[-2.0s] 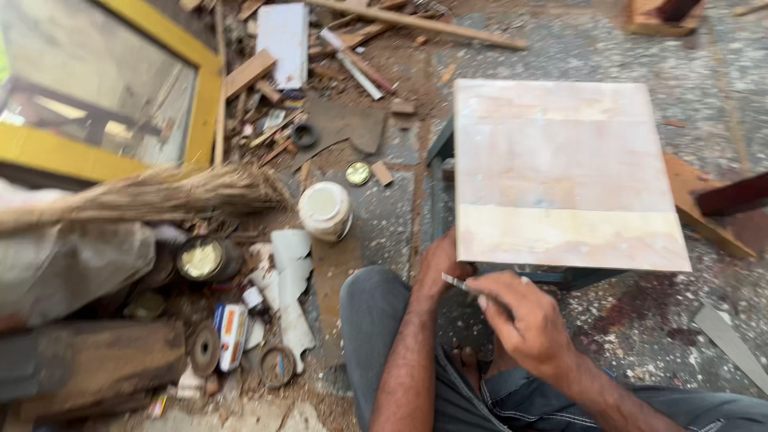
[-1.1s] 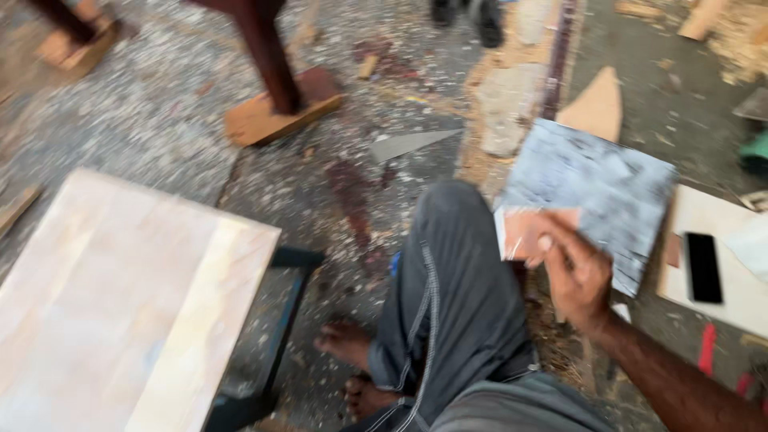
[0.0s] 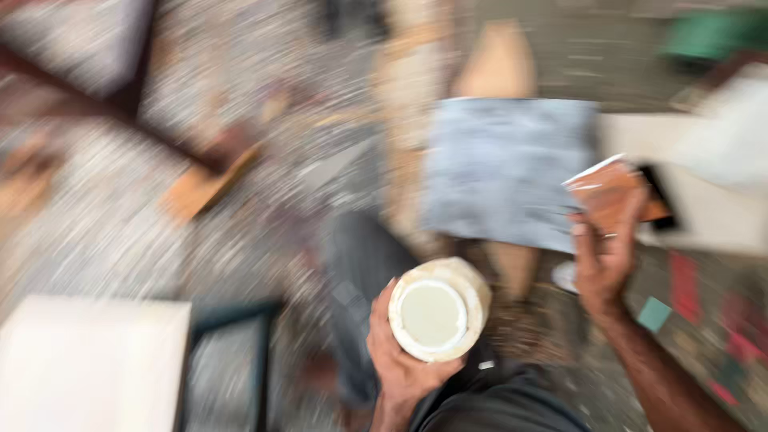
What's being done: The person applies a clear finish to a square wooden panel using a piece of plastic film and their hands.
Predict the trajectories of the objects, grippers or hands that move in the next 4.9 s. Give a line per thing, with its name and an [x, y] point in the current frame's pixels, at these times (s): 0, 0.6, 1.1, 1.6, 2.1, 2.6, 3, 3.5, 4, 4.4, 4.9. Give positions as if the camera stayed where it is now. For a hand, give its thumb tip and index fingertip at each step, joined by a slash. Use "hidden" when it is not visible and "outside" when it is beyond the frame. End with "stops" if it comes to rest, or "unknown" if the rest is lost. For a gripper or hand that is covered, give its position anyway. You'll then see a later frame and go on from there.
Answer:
white plastic glue jar: [437, 310] outside outside outside stops
round blue jar lid: [334, 314] [334, 314] [334, 314] [334, 314] [334, 314] [334, 314] [334, 314] [238, 359] outside outside outside
small brown laminate spreader: [608, 192] hidden hidden hidden [406, 239] [394, 261] [374, 347] outside outside outside outside
left hand: [463, 345]/[392, 284] outside outside outside outside outside [311, 431]/outside outside outside outside outside
right hand: [582, 228]/[640, 193] outside outside outside [414, 264]/[408, 222] [412, 291]/[397, 261] [333, 304]/[330, 291] outside outside outside outside

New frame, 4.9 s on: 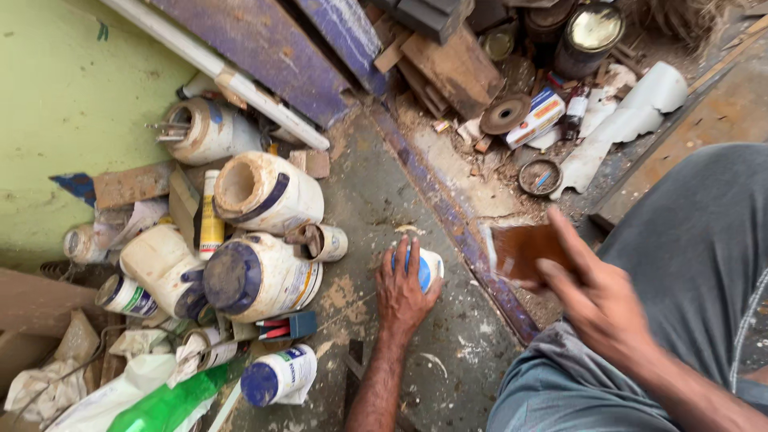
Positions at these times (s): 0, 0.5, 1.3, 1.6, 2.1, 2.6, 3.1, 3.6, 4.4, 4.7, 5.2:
round blue jar lid: [414, 271] [435, 269] [435, 269] [435, 269] [435, 269] [435, 269] hidden hidden hidden hidden hidden
small brown laminate spreader: [526, 253] [417, 264] [415, 231] [401, 227] [380, 222] [406, 274] hidden hidden hidden hidden hidden
left hand: [436, 283]/[413, 243] [379, 323]/[344, 288] [412, 220]/[380, 224] [412, 222]/[386, 233] [369, 223]/[364, 218] [407, 253]/[395, 246] outside outside outside outside outside
right hand: [544, 273]/[555, 213] [459, 287]/[470, 244] [762, 317]/[764, 302] unknown

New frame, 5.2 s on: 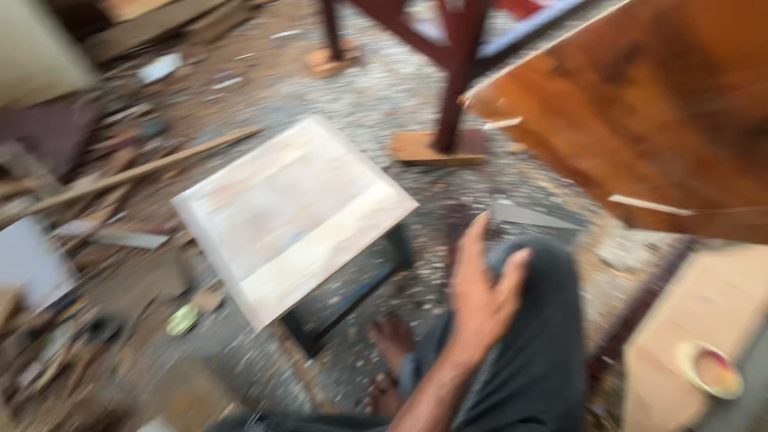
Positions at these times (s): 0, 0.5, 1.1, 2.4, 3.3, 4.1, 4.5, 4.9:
square wood-grain laminate sheet with grey back: [648, 120] [449, 112] [423, 110] [415, 183] [295, 218] [296, 221] [288, 216] [293, 223]
left hand: [518, 255]/[480, 218] [374, 227]/[347, 209] [353, 208]/[334, 197] [361, 281]/[312, 253] [253, 259]/[216, 259] [259, 260]/[217, 264] [252, 298]/[214, 292] [286, 347]/[256, 329]
right hand: [685, 137]/[682, 143] [491, 97]/[491, 97] [521, 114]/[521, 110] [506, 167]/[504, 165] [357, 185]/[359, 159] [356, 191]/[360, 160] [384, 197]/[380, 177] [419, 246]/[409, 221]

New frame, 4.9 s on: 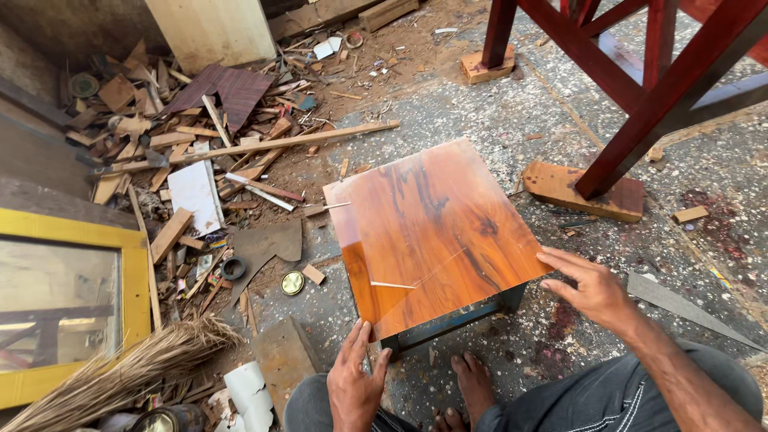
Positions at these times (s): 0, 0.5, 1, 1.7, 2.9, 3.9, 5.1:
square wood-grain laminate sheet with grey back: [430, 236] [433, 233] [433, 231] [426, 231] [432, 229] [422, 210] [446, 237]
left hand: [387, 350]/[364, 323] [379, 340]/[368, 323] [379, 339]/[371, 323] [363, 329]/[356, 324] [383, 334]/[375, 322] [333, 215]/[326, 217] [337, 197]/[336, 186]
right hand: [545, 290]/[540, 258] [551, 281]/[547, 262] [550, 281]/[546, 264] [543, 257]/[544, 253] [553, 277]/[549, 265] [502, 146]/[499, 141] [429, 234]/[434, 218]

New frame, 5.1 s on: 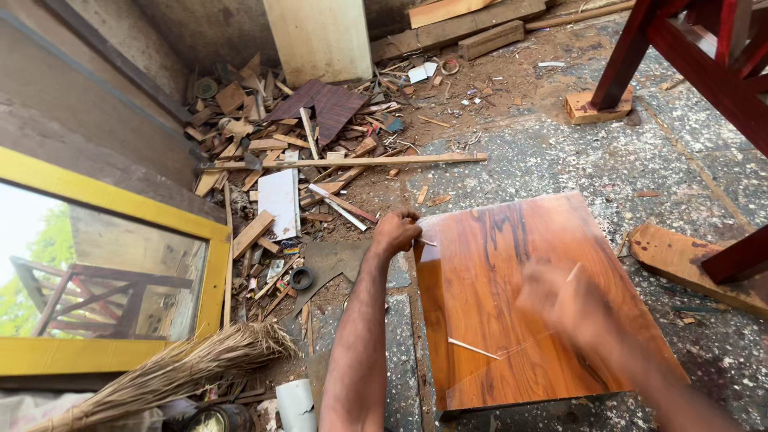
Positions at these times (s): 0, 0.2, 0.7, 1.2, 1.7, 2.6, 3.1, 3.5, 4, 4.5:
square wood-grain laminate sheet with grey back: [534, 300] [536, 298] [530, 298] [530, 295] [523, 297] [528, 294] [525, 293] [524, 292] [523, 287] [530, 293]
left hand: [415, 232]/[415, 219] [419, 231]/[419, 220] [415, 230]/[417, 219] [539, 203]/[529, 193] [552, 193]/[553, 190] [452, 265]/[442, 251] [421, 280]/[416, 281] [421, 281]/[416, 278] [420, 270]/[411, 268] [410, 225]/[406, 225]
right hand: [522, 301]/[529, 282] [475, 419]/[471, 384] [470, 409]/[463, 386] [672, 388]/[665, 355] [668, 386]/[658, 368] [660, 313]/[657, 292] [609, 252]/[610, 252] [610, 250]/[610, 249] [604, 243]/[607, 237] [576, 194]/[578, 192]

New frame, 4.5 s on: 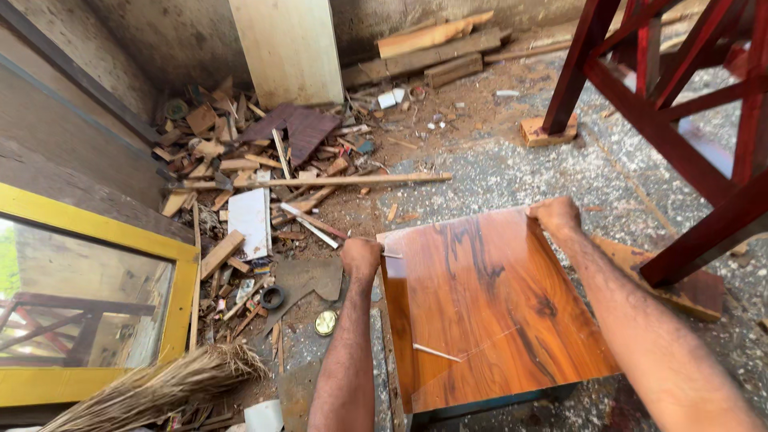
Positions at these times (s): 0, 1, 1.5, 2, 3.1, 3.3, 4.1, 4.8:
left hand: [374, 244]/[371, 245] [368, 244]/[368, 246] [379, 245]/[380, 237] [373, 249]/[380, 239] [372, 249]/[379, 240] [376, 239]/[374, 226] [498, 217]/[493, 211] [519, 217]/[504, 201]
right hand: [528, 211]/[530, 209] [532, 210]/[528, 212] [499, 238]/[507, 237] [413, 422]/[400, 411] [408, 429]/[399, 415] [433, 431]/[422, 403] [607, 388]/[602, 370] [606, 386]/[601, 369]

